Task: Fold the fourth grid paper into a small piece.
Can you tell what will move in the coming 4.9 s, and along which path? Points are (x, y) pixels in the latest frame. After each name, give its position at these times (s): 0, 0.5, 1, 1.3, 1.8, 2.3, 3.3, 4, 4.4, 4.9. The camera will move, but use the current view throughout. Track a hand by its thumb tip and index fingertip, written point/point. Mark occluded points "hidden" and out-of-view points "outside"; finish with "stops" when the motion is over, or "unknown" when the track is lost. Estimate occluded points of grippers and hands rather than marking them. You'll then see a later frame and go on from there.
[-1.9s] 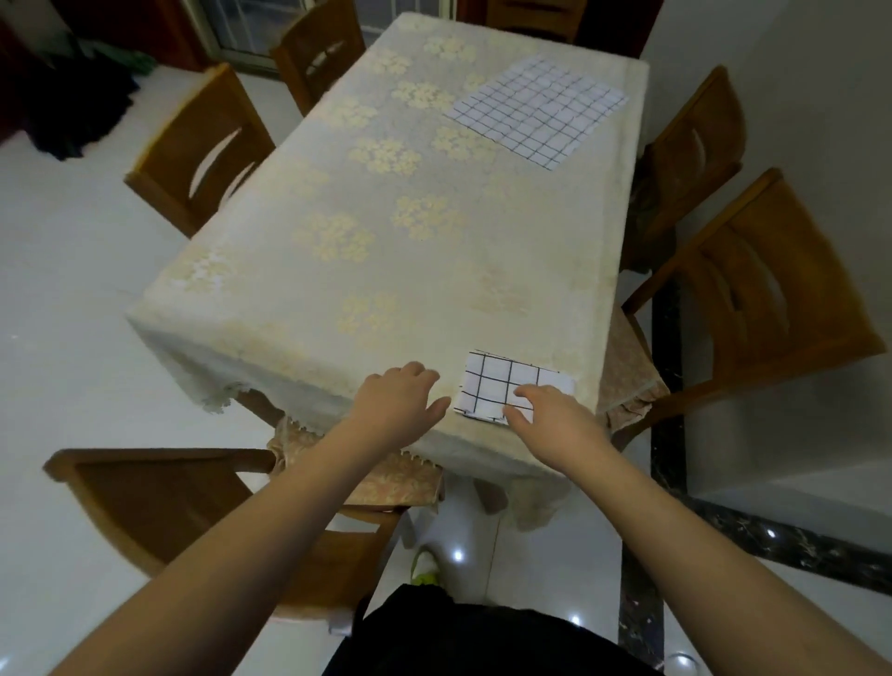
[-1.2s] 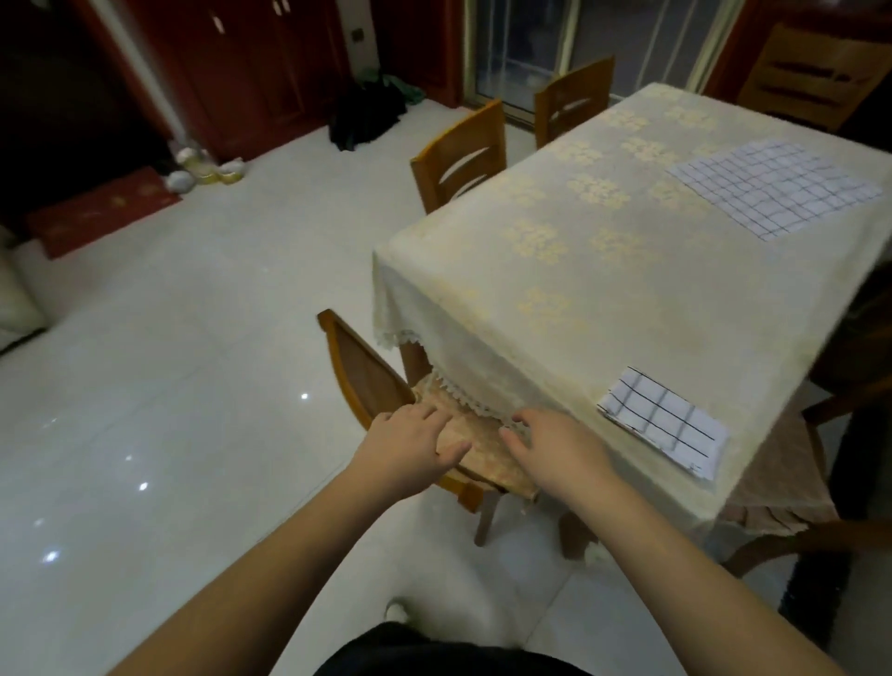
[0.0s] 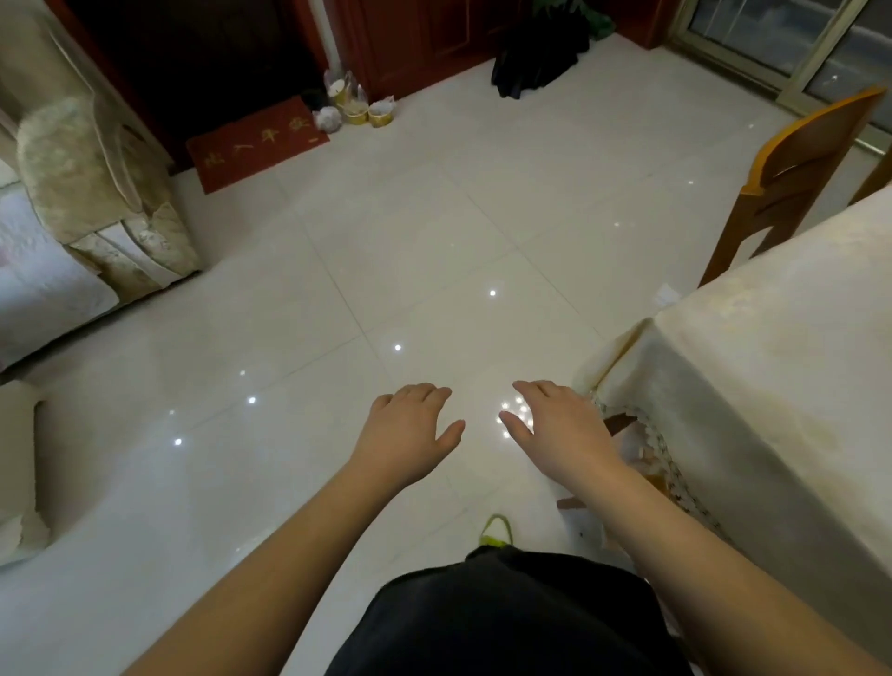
left hand: (460, 417)/(448, 382) (486, 243)/(482, 226) (525, 135)/(526, 134) (586, 102)/(587, 101) (699, 45)/(704, 44) outside outside outside outside outside
right hand: (503, 409)/(515, 379) (511, 250)/(525, 239) (553, 143)/(570, 142) (615, 106)/(632, 106) (728, 48)/(749, 46) outside/(847, 2) outside outside outside outside

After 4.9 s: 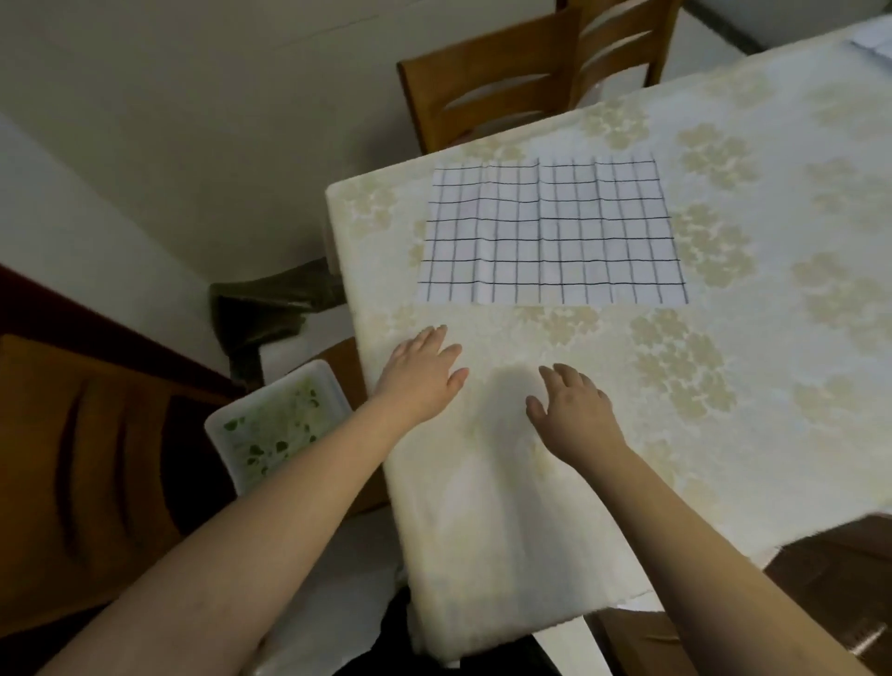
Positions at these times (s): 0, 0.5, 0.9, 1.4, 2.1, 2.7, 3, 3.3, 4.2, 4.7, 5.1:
white grid paper: (548, 231) (540, 230) (521, 271) (513, 346) (563, 429) (560, 423) (565, 419) (580, 396) (538, 415) (532, 409) (554, 426)
left hand: (464, 366)/(458, 339) (475, 329)/(475, 298) (473, 383)/(476, 348) (487, 489)/(504, 453) (499, 417)/(516, 387) (508, 359)/(510, 357) (508, 352)/(509, 351) (536, 287)/(538, 284) (444, 350)/(462, 349) (447, 341)/(461, 331) (463, 388)/(494, 372)
right hand: (530, 395)/(546, 365) (488, 371)/(507, 345) (496, 375)/(514, 361) (543, 444)/(565, 437) (659, 518)/(673, 500) (649, 493)/(659, 486) (656, 492)/(664, 495) (715, 459)/(725, 467) (505, 525)/(534, 516) (494, 430)/(533, 410) (527, 433)/(556, 416)

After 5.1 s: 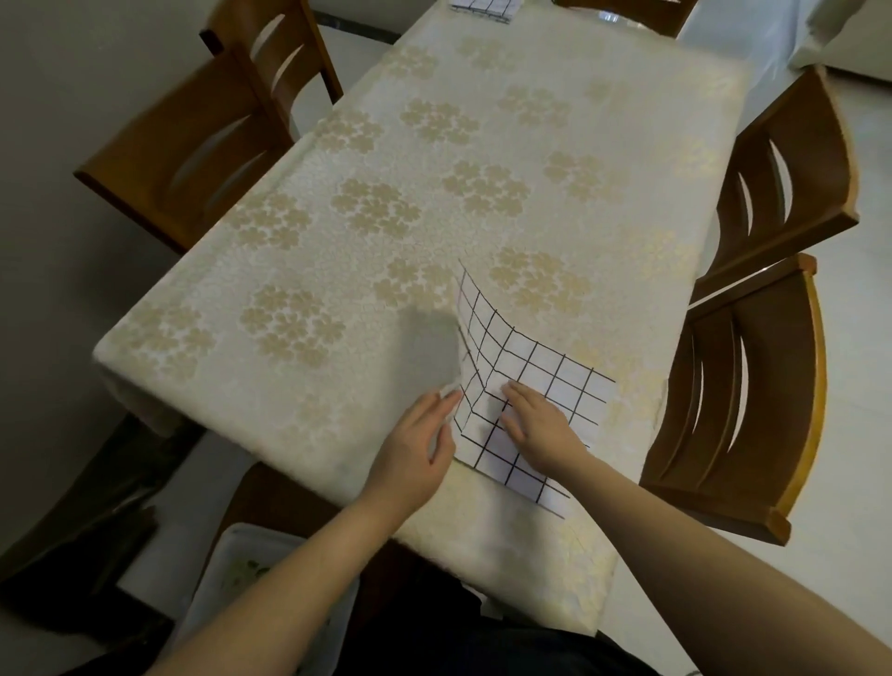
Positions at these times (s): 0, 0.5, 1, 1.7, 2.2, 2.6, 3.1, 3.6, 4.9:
white grid paper: (513, 390) (541, 411) (540, 422) (540, 422) (531, 419) (527, 414) (520, 450) (509, 450) (505, 460)
left hand: (445, 420)/(457, 387) (531, 513)/(560, 485) (512, 433)/(512, 391) (514, 415)/(507, 380) (518, 361)/(506, 354) (508, 359)/(505, 349) (458, 419)/(475, 418) (461, 411)/(471, 396) (473, 423)/(464, 417)
right hand: (501, 412)/(505, 383) (618, 421)/(610, 404) (589, 437)/(593, 408) (571, 462)/(585, 422) (566, 464)/(585, 420) (537, 499)/(535, 460) (614, 474)/(608, 449) (567, 452)/(565, 420) (549, 444)/(557, 437)

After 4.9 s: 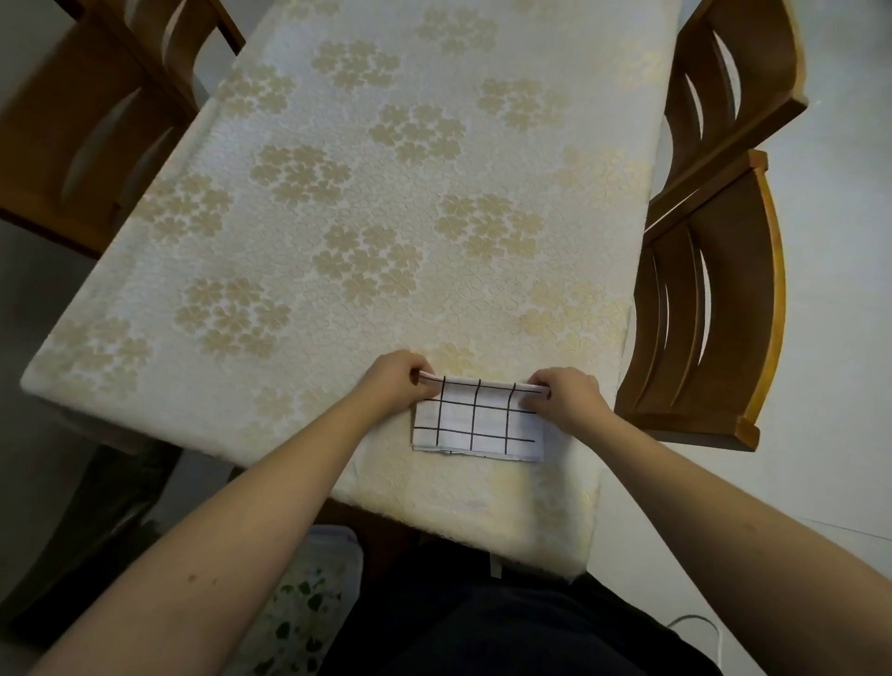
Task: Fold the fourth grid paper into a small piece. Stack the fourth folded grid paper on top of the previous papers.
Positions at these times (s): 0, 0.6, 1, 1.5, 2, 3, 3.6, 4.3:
white grid paper: (478, 417) (560, 435) (775, 504) outside outside outside outside outside
left hand: (439, 386)/(429, 381) (498, 390)/(508, 400) (681, 451)/(680, 466) outside outside outside outside outside
right hand: (519, 393)/(527, 384) (621, 431)/(612, 426) (874, 522)/(845, 511) outside outside outside outside outside

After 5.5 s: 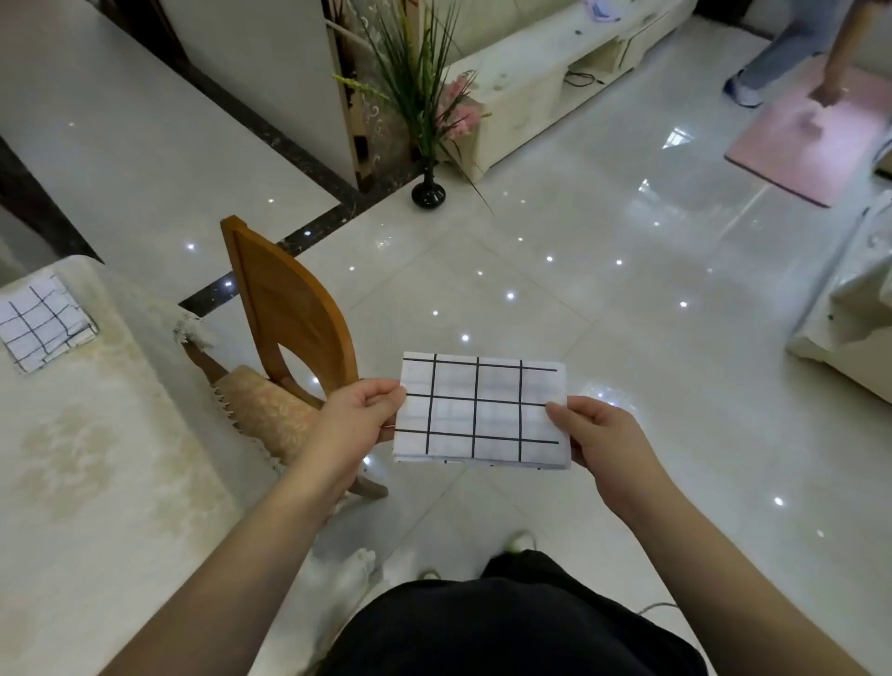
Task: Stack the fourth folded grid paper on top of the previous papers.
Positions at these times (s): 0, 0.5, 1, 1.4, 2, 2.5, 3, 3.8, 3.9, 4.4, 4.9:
white grid paper: (481, 410) (496, 246) (402, 163) (325, 111) (213, 96) (98, 178) (36, 265) (40, 320) stops
left hand: (401, 388)/(408, 384) (435, 240)/(441, 241) (355, 170)/(358, 173) (279, 121)/(283, 125) (187, 119)/(189, 121) (91, 216)/(93, 217) (45, 310)/(49, 316) (50, 357)/(52, 369) (34, 355)/(31, 372) (49, 326)/(30, 357) (57, 324)/(21, 377)
right hand: (552, 407)/(539, 407) (544, 231)/(536, 235) (437, 141)/(432, 146) (353, 88)/(350, 93) (222, 70)/(219, 76) (90, 146)/(91, 151) (6, 235)/(3, 238) (16, 299)/(15, 299) outside (37, 326)/(19, 346) (35, 316)/(4, 330)

